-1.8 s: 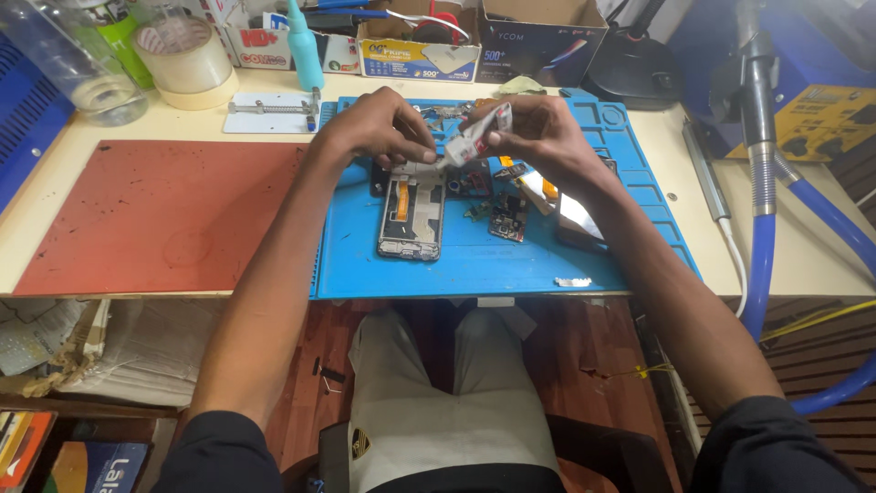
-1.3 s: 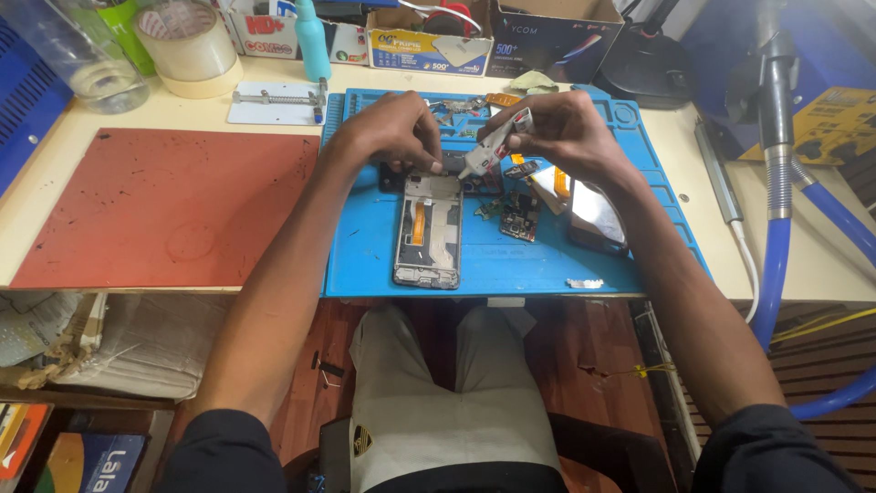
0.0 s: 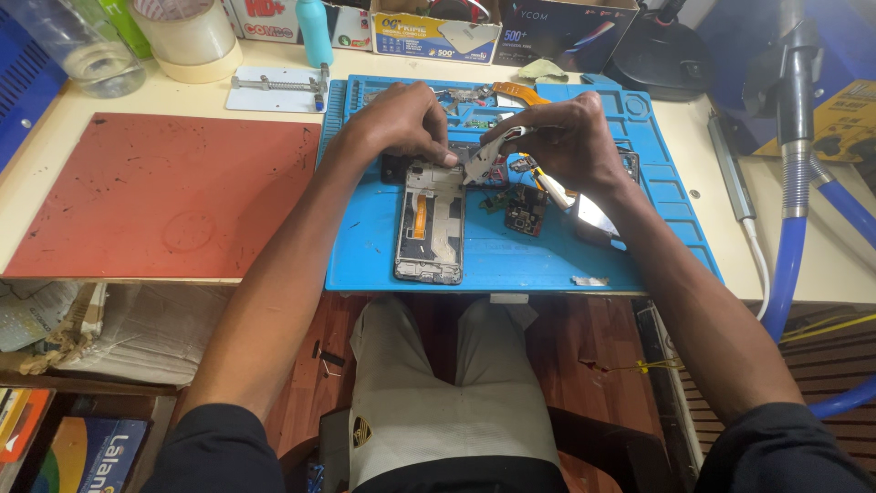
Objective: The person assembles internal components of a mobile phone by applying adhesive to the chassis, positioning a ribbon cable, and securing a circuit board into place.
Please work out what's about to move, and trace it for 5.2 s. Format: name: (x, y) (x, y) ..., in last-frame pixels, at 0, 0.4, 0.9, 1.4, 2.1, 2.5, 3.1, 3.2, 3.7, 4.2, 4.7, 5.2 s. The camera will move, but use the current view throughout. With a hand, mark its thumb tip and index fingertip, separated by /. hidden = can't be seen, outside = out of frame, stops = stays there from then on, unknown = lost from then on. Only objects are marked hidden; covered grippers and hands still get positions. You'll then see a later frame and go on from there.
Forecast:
white and red adhesive tube: (489, 153) (488, 155) (506, 120) (512, 121) (503, 132) (494, 145) (495, 147) (494, 148) (497, 142) stops
left hand: (446, 168)/(438, 148) (446, 170)/(436, 149) (424, 187)/(453, 159) (424, 167)/(458, 145) (420, 171)/(455, 149) stops
right hand: (505, 139)/(490, 132) (505, 140)/(490, 132) (522, 120)/(511, 100) (524, 122)/(515, 96) (520, 130)/(509, 108) (508, 141)/(500, 119) (512, 139)/(505, 126) (513, 139)/(505, 123) (514, 137)/(505, 121) stops

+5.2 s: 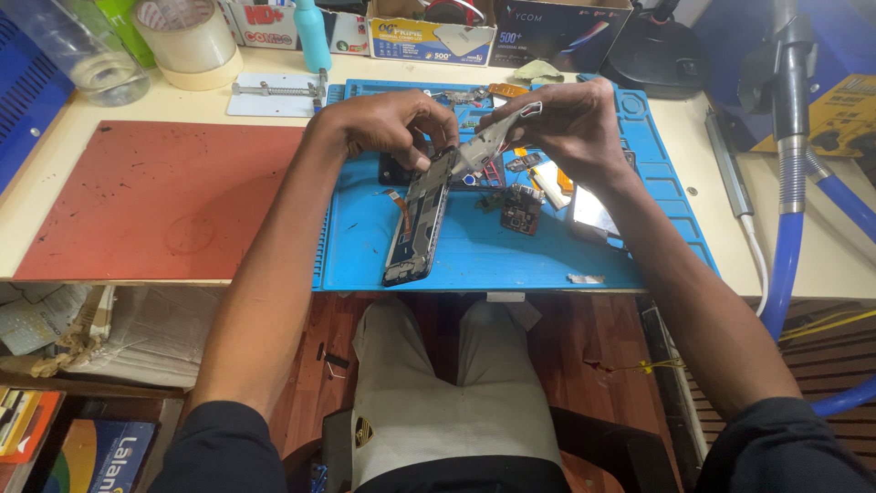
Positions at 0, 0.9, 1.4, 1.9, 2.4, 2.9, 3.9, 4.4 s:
phone chassis with orange flex cable: (419, 219) (418, 220) (418, 220) (426, 219) (420, 215) (434, 203) (453, 188) (451, 196)
white and red adhesive tube: (490, 141) (492, 134) (518, 94) (562, 64) (536, 114) (521, 144) (506, 141) hidden
left hand: (417, 172)/(450, 152) (417, 174)/(449, 155) (417, 174)/(448, 155) (421, 168)/(452, 149) (442, 158)/(457, 145) (431, 144)/(452, 134) (451, 141)/(461, 117) (451, 155)/(469, 137)
right hand: (506, 135)/(498, 116) (508, 130)/(501, 108) (531, 95)/(525, 64) (551, 89)/(563, 51) (531, 134)/(540, 103) (521, 162)/(511, 151) (512, 138)/(509, 125) (499, 166)/(487, 141)

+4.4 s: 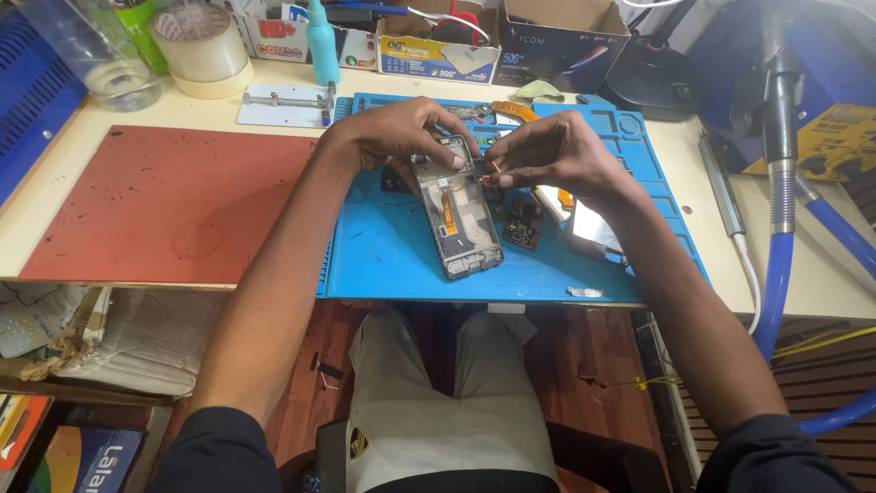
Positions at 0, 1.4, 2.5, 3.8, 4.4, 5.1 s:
right hand: (503, 182)/(492, 157) (483, 168)/(485, 160) (483, 173)/(485, 168) (483, 174)/(482, 169) (481, 179)/(476, 171) (490, 163)/(476, 157)

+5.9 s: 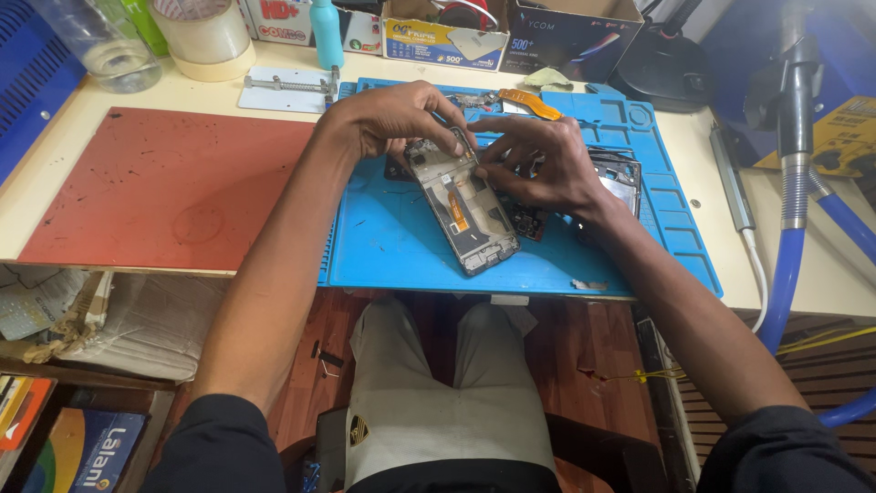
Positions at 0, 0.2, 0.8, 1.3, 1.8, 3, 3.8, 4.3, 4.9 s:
left hand: (455, 155)/(470, 143) (457, 160)/(475, 145) (460, 153)/(492, 125) (466, 151)/(495, 131) (467, 154)/(493, 132) (475, 157)/(501, 128) (473, 151)/(497, 131) (468, 154)/(487, 148) (470, 156)/(487, 153)
right hand: (485, 173)/(476, 128) (485, 173)/(475, 122) (495, 154)/(483, 115) (490, 165)/(489, 157) (489, 163)/(487, 162) (494, 153)/(492, 162) (498, 160)/(498, 166) (499, 161)/(497, 167) (498, 174)/(499, 174)

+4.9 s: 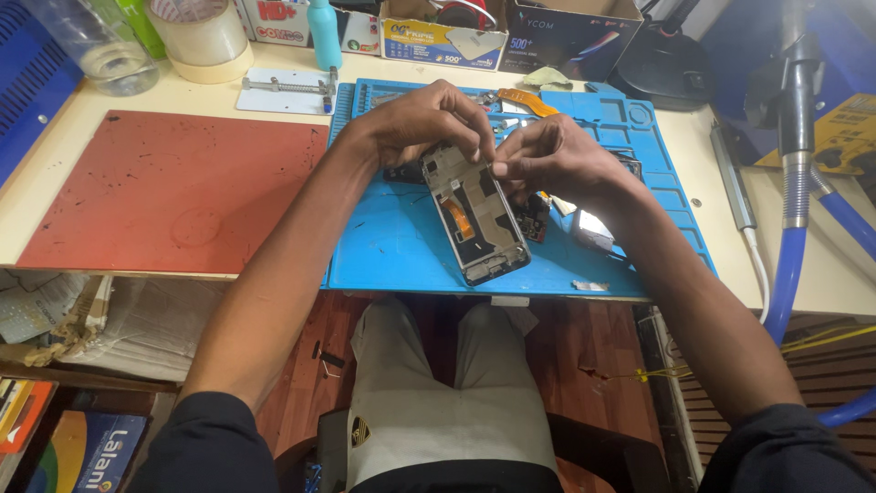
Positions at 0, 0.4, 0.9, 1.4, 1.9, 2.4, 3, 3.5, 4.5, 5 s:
left hand: (469, 157)/(486, 154) (468, 156)/(483, 156) (469, 157)/(491, 140) (476, 156)/(492, 116) (479, 155)/(494, 99) (477, 155)/(496, 114) (485, 159)/(497, 119) (481, 160)/(494, 116) (478, 158)/(492, 121) (475, 170)/(492, 128)
right hand: (498, 174)/(499, 175) (499, 172)/(497, 174) (506, 151)/(499, 168) (496, 159)/(493, 165) (501, 150)/(498, 156) (499, 156)/(496, 161) (506, 154)/(501, 159) (506, 157)/(501, 166) (505, 172)/(496, 157) (515, 158)/(501, 153)

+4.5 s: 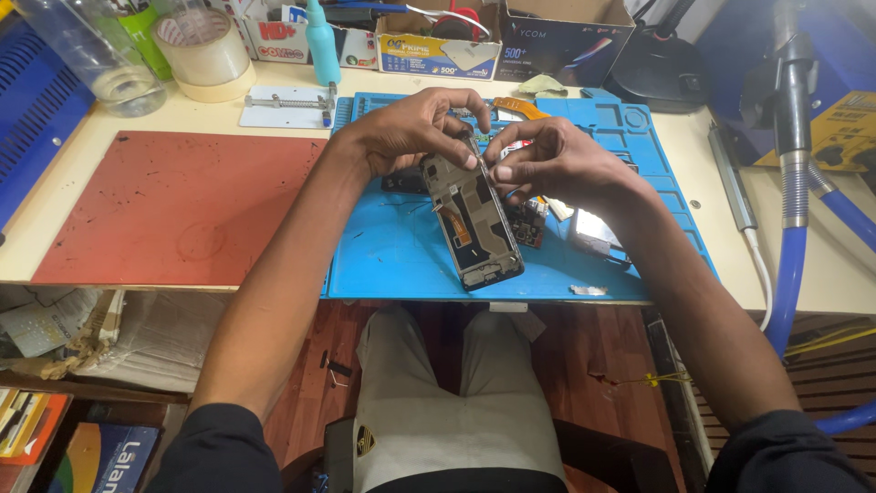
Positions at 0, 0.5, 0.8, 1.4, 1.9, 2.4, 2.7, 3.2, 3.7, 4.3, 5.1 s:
phone chassis with orange flex cable: (471, 218) (465, 217) (450, 222) (421, 174) (426, 177) (434, 184) (440, 192) (422, 191) (428, 191) (439, 193) (438, 196)
left hand: (472, 166)/(486, 129) (471, 177)/(486, 135) (460, 183)/(480, 149) (448, 122)/(458, 105) (448, 141)/(454, 113) (434, 68)/(458, 113) (457, 119)/(469, 117) (448, 100)/(431, 120) (454, 130)/(445, 120) (456, 136)/(462, 127) (458, 126)/(461, 126)
right hand: (499, 178)/(491, 164) (509, 164)/(496, 159) (523, 125)/(505, 127) (535, 108)/(525, 93) (507, 176)/(496, 156) (512, 176)/(501, 157) (516, 174)/(501, 158) (503, 190)/(491, 165) (512, 165)/(505, 146) (553, 227)/(517, 206) (531, 226)/(521, 218)

